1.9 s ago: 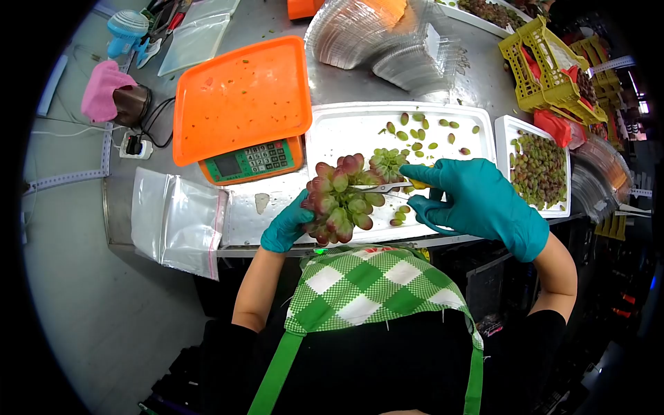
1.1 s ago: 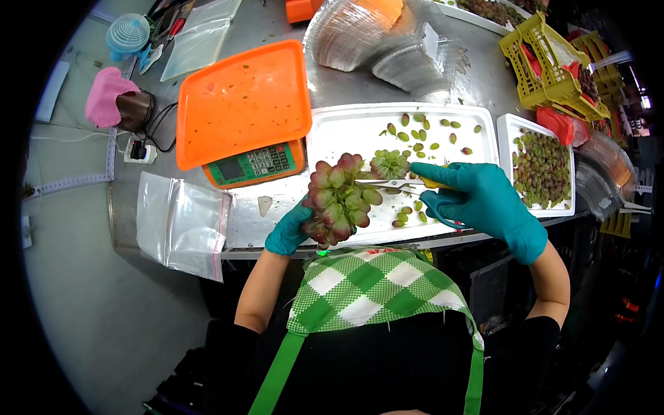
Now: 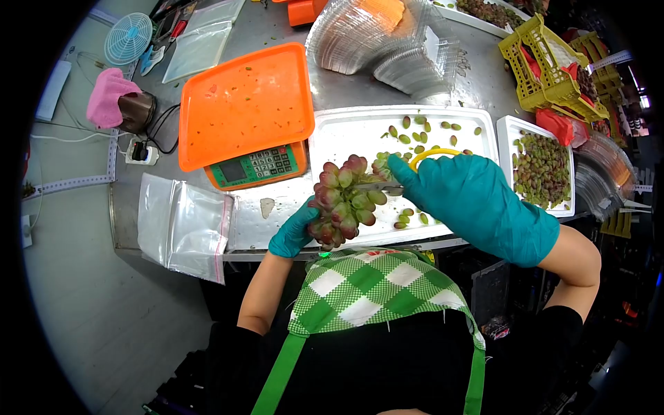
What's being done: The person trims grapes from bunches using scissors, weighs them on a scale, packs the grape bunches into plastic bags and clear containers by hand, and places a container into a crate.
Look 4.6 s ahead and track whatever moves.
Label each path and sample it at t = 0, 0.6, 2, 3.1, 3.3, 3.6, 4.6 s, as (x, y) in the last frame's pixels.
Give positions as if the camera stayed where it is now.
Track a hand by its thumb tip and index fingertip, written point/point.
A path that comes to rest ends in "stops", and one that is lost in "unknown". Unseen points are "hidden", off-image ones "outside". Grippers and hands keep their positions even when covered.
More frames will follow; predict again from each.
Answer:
large red-green grape bunch: (344, 201) (346, 207) (343, 206) (330, 198) (336, 193) (344, 191) (327, 183)
yellow and teal scissors: (397, 188) (406, 189) (402, 191) (461, 172) (457, 183) (456, 189) (435, 196)
left hand: (319, 206)/(338, 190) (323, 213)/(343, 192) (323, 219)/(339, 188) (311, 188)/(330, 182) (320, 212)/(326, 180) (334, 208)/(335, 177) (297, 193)/(340, 170)
right hand: (428, 184)/(401, 154) (419, 207)/(408, 176) (418, 207)/(407, 176) (460, 187)/(472, 166) (454, 198)/(464, 185) (453, 203)/(460, 197) (456, 215)/(462, 200)

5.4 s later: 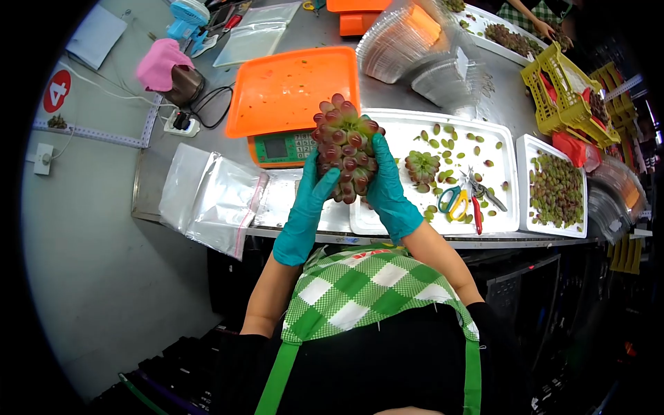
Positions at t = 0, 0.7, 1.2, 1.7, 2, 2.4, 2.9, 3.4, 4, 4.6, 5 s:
large red-green grape bunch: (345, 146) (305, 145) (265, 156) (261, 148) (267, 143) (289, 144) (389, 135) (435, 177) (376, 156) (306, 86) (295, 89)
left hand: (334, 166)/(324, 144) (263, 193)/(259, 172) (229, 163)/(256, 139) (229, 154)/(251, 132) (234, 149)/(260, 129) (267, 136)/(285, 119) (395, 140)/(384, 110) (421, 176)/(414, 134) (282, 225)/(273, 205) (259, 253)/(244, 242) (262, 257)/(250, 246)
right hand: (380, 134)/(359, 124) (329, 123)/(293, 129) (278, 132)/(272, 123) (283, 156)/(279, 126) (284, 177)/(286, 129) (306, 171)/(310, 132) (384, 167)/(421, 127) (464, 178)/(452, 154) (404, 148)/(374, 139) (299, 77)/(308, 69) (227, 216)/(208, 202)

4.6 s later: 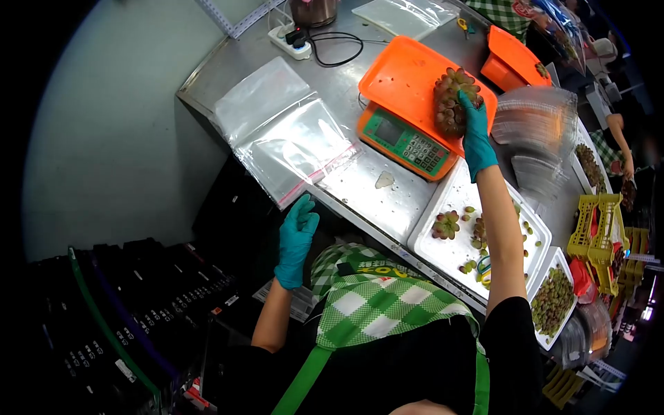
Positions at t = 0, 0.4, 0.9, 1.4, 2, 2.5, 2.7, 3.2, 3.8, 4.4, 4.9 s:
clear plastic bag: (296, 148) (296, 148) (284, 152) (267, 133) (335, 127) (389, 124) (425, 139) (493, 113) (567, 115) (575, 61) (528, 39)
left hand: (316, 217)/(307, 196) (318, 223)/(309, 204) (298, 231)/(288, 215) (283, 153)/(280, 143) (304, 130)/(295, 129) (375, 155)/(385, 119) (433, 185)/(457, 176) (513, 194)/(545, 170) (538, 236)/(575, 232) (517, 126)/(504, 74) (491, 43)/(487, 25)
right hand: (462, 92)/(464, 88) (304, 161)/(294, 134) (294, 134)/(294, 130) (288, 127)/(281, 109) (403, 105)/(410, 76) (385, 157)/(396, 122) (410, 151)/(423, 121) (462, 101)/(475, 76) (583, 92)/(593, 81) (577, 64)/(605, 66) (511, 56)/(555, 40)

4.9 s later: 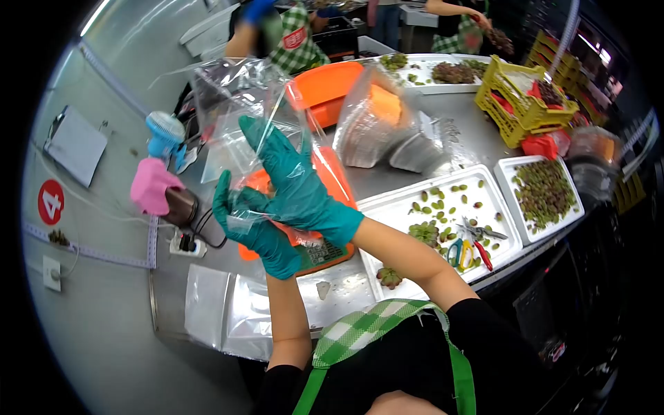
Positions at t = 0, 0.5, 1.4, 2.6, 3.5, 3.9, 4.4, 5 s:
large red-green grape bunch: (290, 203) (290, 203) (291, 199) (591, 250) (556, 225) (568, 207) (570, 206) (580, 193)
clear plastic bag: (251, 143) (250, 162) (275, 198) (542, 185) (596, 194) (594, 191) (589, 209) (569, 212)
left hand: (235, 195)/(226, 176) (243, 205)/(212, 193) (272, 206)/(279, 194) (554, 174)/(557, 158) (566, 237)/(589, 233) (566, 254)/(588, 246) (558, 268)/(581, 261) (520, 268)/(527, 257)
right hand: (249, 188)/(250, 129) (238, 190)/(232, 134) (284, 204)/(297, 177) (602, 256)/(592, 230) (559, 226)/(561, 217) (571, 218)/(567, 200) (580, 208)/(572, 188) (587, 195)/(583, 186)

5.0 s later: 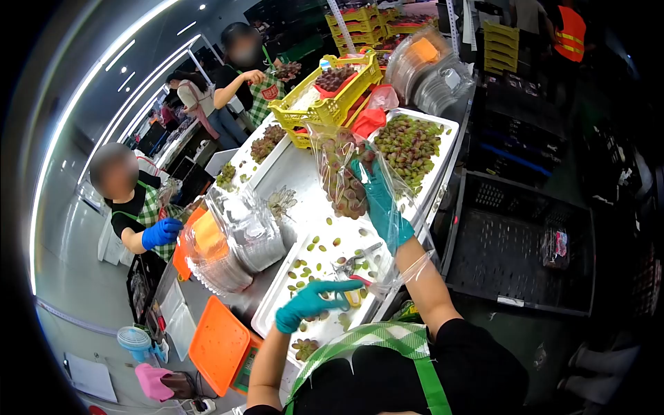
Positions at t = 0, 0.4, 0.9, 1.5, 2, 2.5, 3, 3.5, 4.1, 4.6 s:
large red-green grape bunch: (343, 174) (303, 224) (252, 295) (256, 310) (255, 318) (278, 293) (275, 349) (259, 412) (241, 410) (178, 382)
clear plastic bag: (358, 197) (325, 233) (268, 294) (261, 318) (278, 317) (280, 292) (276, 348) (257, 410) (240, 408) (177, 380)
clear clamshell container with label: hidden hidden hidden hidden hidden hidden hidden (189, 268) (175, 230) (204, 350)
left hand: (345, 296)/(355, 276) (271, 219)/(297, 201) (228, 302)/(237, 279) (231, 319)/(245, 292) (232, 319)/(244, 295) (284, 299)/(234, 276) (240, 367)/(254, 340) outside/(235, 408) outside/(219, 407) (166, 390)/(165, 373)
right hand: (355, 164)/(360, 151) (300, 217)/(311, 177) (285, 306)/(256, 283) (260, 334)/(216, 292) (303, 311)/(289, 303) (285, 249)/(276, 260) (257, 321)/(256, 335) (172, 277)/(173, 257) (186, 239)/(188, 239) (224, 351)/(219, 352)

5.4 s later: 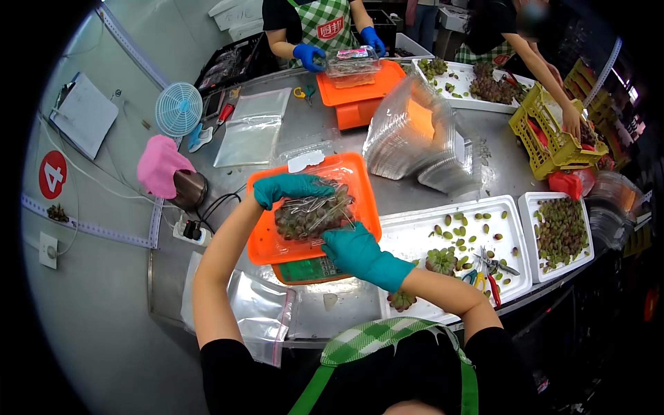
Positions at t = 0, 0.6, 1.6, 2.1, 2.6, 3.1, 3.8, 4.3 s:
large red-green grape bunch: (314, 213) (313, 212) (314, 211) (336, 221) (454, 261) (543, 368) (527, 369) (529, 368)
clear plastic bag: (316, 212) (315, 210) (314, 213) (336, 223) (454, 262) (542, 369) (526, 370) (528, 368)
clear clamshell container with label: (315, 206) (314, 201) (314, 205) (332, 213) (452, 251) (546, 368) (529, 367) (532, 367)
left hand: (329, 189)/(336, 190) (284, 205)/(264, 178) (277, 243)/(279, 237) (281, 250)/(287, 248) (374, 286)/(380, 280) (528, 367)/(527, 365) (517, 357)/(513, 360) (517, 357)/(512, 359)
right hand: (327, 247)/(331, 243) (325, 157)/(340, 151) (362, 217)/(365, 217) (374, 229)/(369, 239) (467, 284)/(463, 287) (529, 395)/(528, 391) (515, 394)/(514, 392) (518, 394)/(516, 392)

